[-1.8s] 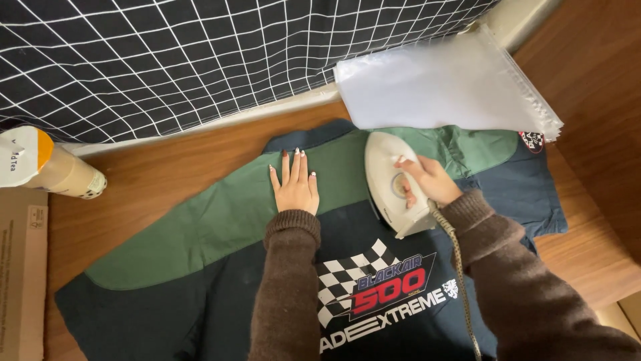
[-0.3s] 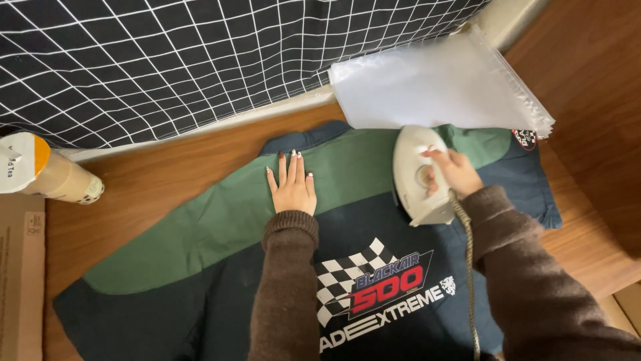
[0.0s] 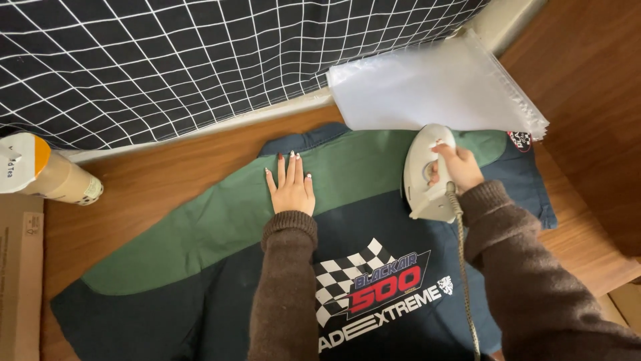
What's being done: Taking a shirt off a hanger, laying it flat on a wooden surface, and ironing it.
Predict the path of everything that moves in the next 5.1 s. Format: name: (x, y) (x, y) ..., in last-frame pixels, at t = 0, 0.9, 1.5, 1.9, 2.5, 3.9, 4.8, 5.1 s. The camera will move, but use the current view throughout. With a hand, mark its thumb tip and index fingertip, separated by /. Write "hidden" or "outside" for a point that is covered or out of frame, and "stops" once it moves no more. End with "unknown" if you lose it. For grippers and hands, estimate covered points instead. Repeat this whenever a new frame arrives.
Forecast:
white corded iron: (431, 174) (426, 192) (384, 183) (412, 180) (384, 194) (363, 202) (373, 198) (373, 192)
right hand: (432, 150)/(428, 157) (432, 168)/(426, 174) (384, 160)/(383, 169) (416, 153)/(412, 162) (387, 171)/(383, 176) (360, 183)/(361, 192) (367, 176)/(372, 196) (370, 170)/(370, 180)

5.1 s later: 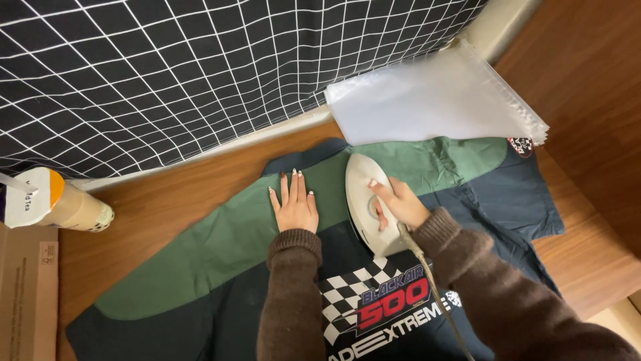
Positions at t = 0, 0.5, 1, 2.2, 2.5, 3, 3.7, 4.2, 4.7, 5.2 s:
white corded iron: (375, 206) (385, 203) (393, 200) (410, 189) (416, 186) (420, 186) (437, 190) (417, 253) (443, 268) (466, 274)
left hand: (310, 193)/(300, 173) (310, 193)/(300, 173) (310, 193)/(301, 173) (311, 192)/(300, 173) (311, 192)/(301, 173) (311, 193)/(300, 173) (312, 193)/(301, 174) (316, 215)/(312, 196) (367, 253)/(357, 229) (364, 252)/(358, 226)
right hand: (371, 184)/(371, 193) (381, 179)/(381, 189) (391, 175)/(391, 185) (412, 163)/(407, 170) (418, 160)/(413, 167) (423, 162)/(419, 169) (444, 162)/(442, 177) (422, 234)/(416, 239) (448, 253)/(443, 251) (464, 262)/(459, 262)

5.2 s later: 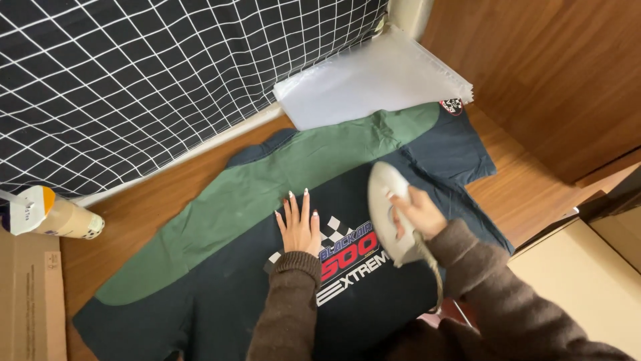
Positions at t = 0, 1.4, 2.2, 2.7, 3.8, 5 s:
white corded iron: (395, 214) (422, 209) (383, 257) (443, 224) (461, 236) (471, 239)
left hand: (316, 215)/(306, 194) (318, 251)/(302, 230) (328, 252)/(311, 235) (328, 253)/(309, 237) (324, 254)/(310, 237) (336, 268)/(325, 248)
right hand: (389, 203)/(389, 206) (421, 187)/(411, 190) (372, 245)/(371, 249) (434, 205)/(432, 210) (454, 219)/(451, 225) (465, 219)/(460, 228)

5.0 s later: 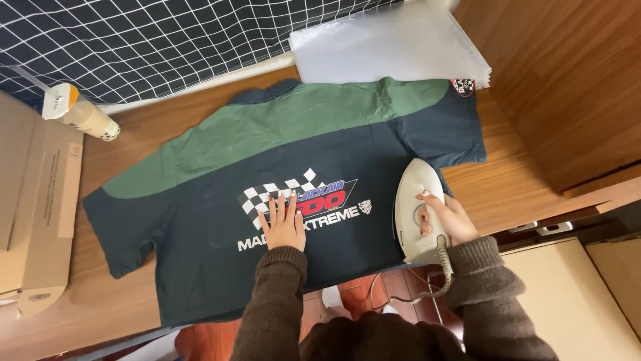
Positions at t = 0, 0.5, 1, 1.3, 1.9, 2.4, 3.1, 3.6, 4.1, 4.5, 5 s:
white corded iron: (420, 213) (351, 240) (391, 230) (427, 225) (352, 258) (433, 235) (346, 262) (416, 237) (385, 245) (348, 257) (417, 219)
left hand: (299, 213)/(293, 194) (301, 214)/(283, 192) (298, 214)/(286, 195) (297, 214)/(285, 195) (297, 213)/(285, 193) (297, 213)/(285, 194) (304, 214)/(290, 193) (313, 221)/(297, 195) (302, 214)/(294, 193) stops
right hand: (418, 192)/(414, 201) (343, 230)/(344, 243) (390, 216)/(387, 228) (426, 203)/(423, 216) (341, 247)/(343, 256) (432, 218)/(426, 224) (335, 253)/(340, 262) (419, 224)/(412, 231) (382, 235)/(379, 249) (337, 249)/(336, 253) (422, 201)/(413, 204)

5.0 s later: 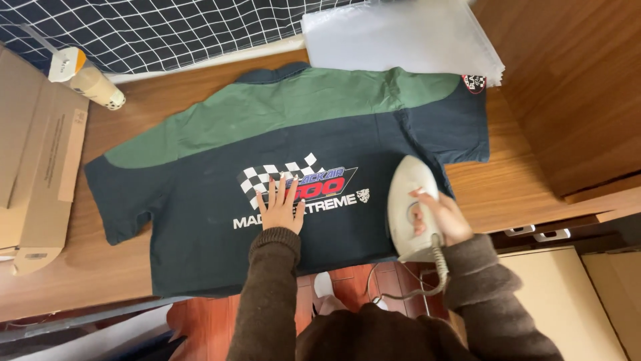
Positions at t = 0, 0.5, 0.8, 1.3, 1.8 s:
white corded iron: (413, 211) (375, 229) (334, 241) (318, 189) (316, 171)
left hand: (303, 201)/(296, 179) (293, 192)/(295, 179) (291, 185)/(289, 166) stops
right hand: (419, 194)/(410, 196) (372, 216)/(367, 235) (326, 234)/(326, 239) (312, 176)/(312, 185) (307, 159)/(311, 161)

